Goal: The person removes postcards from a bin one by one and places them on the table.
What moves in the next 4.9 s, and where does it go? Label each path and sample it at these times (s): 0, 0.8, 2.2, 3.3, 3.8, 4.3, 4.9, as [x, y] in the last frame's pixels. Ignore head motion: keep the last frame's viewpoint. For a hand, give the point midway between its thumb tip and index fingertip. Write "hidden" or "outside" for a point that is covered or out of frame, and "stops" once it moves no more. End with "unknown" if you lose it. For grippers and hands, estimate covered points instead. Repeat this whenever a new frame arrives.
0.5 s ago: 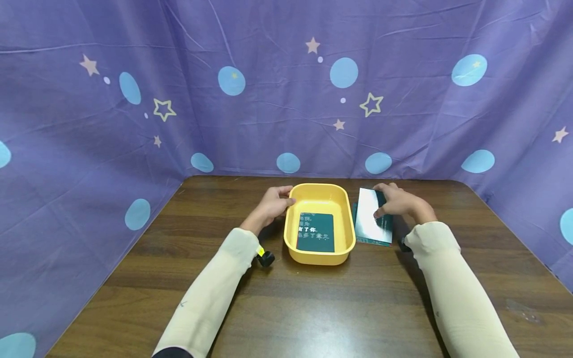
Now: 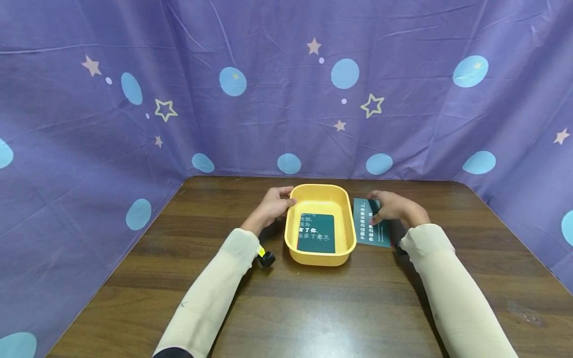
teal postcard with large gray and white characters: [317, 234] [317, 234] [317, 234] [316, 233] [317, 230] [316, 225] [321, 211]
right hand: [362, 210] [360, 216] [312, 205] [311, 228] [310, 223] [312, 213] [323, 188]

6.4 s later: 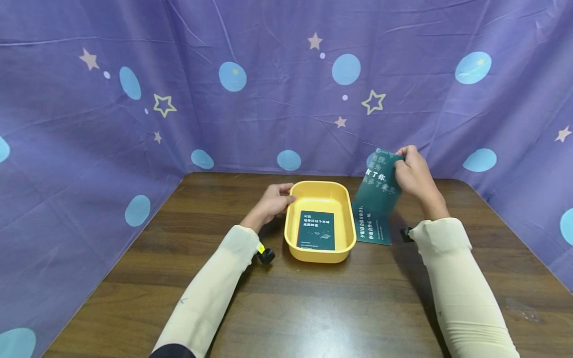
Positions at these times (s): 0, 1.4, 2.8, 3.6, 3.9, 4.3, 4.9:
teal postcard with large gray and white characters: [380, 183] [370, 218] stops
right hand: [392, 157] [368, 204] [360, 200] [321, 193] [310, 203] [308, 211] [306, 222]

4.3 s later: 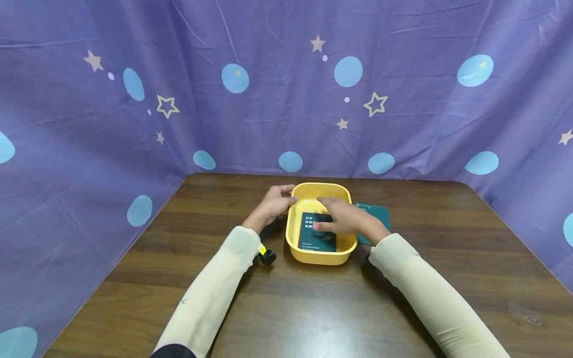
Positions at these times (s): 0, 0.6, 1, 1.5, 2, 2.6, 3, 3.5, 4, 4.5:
teal postcard with three text lines and planet drawing: [318, 232] [318, 232] [318, 231] [318, 231] [318, 227] [321, 224] [325, 214] [344, 196] [364, 187] [380, 193]
right hand: [309, 212] [308, 224] [309, 227] [307, 224] [309, 218] [315, 203] [325, 188] [347, 170] [372, 161] [386, 166]

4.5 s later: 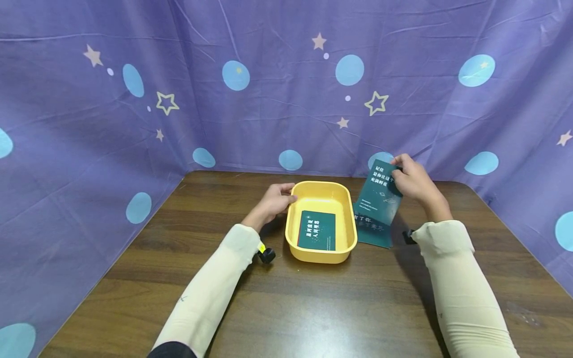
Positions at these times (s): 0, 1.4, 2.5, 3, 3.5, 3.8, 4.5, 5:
teal postcard with three text lines and planet drawing: [381, 192] [372, 220] [371, 225] [374, 220] stops
right hand: [386, 165] [363, 203] [360, 207] [352, 189] [333, 187] [321, 196] [309, 219] [310, 225]

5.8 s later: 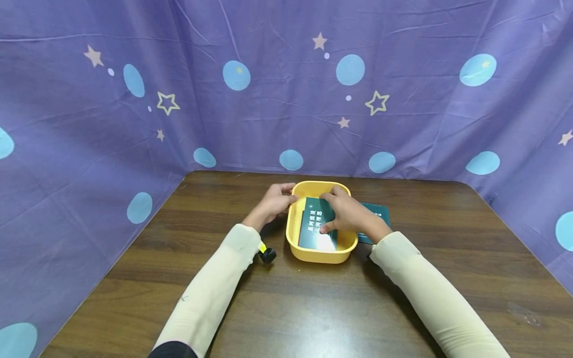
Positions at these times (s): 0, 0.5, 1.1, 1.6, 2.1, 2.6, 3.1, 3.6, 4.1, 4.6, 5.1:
teal postcard with two short lines of white text: [319, 224] [320, 221] [328, 203] [347, 186] [369, 178] [386, 184] [384, 204] [375, 221] stops
right hand: [313, 214] [319, 197] [334, 180] [357, 163] [382, 156] [398, 160] [387, 181] [372, 201] [368, 209] [368, 211] [363, 198]

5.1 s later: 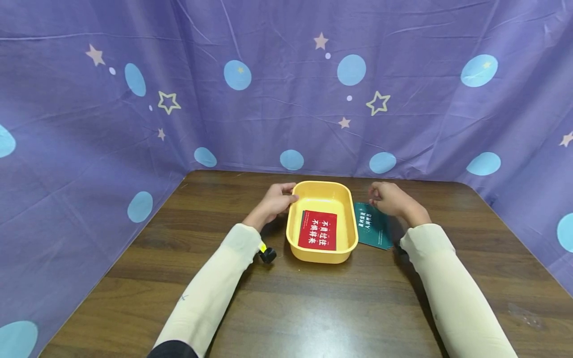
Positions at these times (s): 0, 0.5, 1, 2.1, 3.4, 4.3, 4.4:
red postcard with white characters: [318, 231] [318, 231] [318, 231] [318, 230] [318, 226] [320, 219] [321, 217]
right hand: [364, 198] [347, 185] [325, 194] [311, 227] [311, 219] [321, 194] [323, 192]

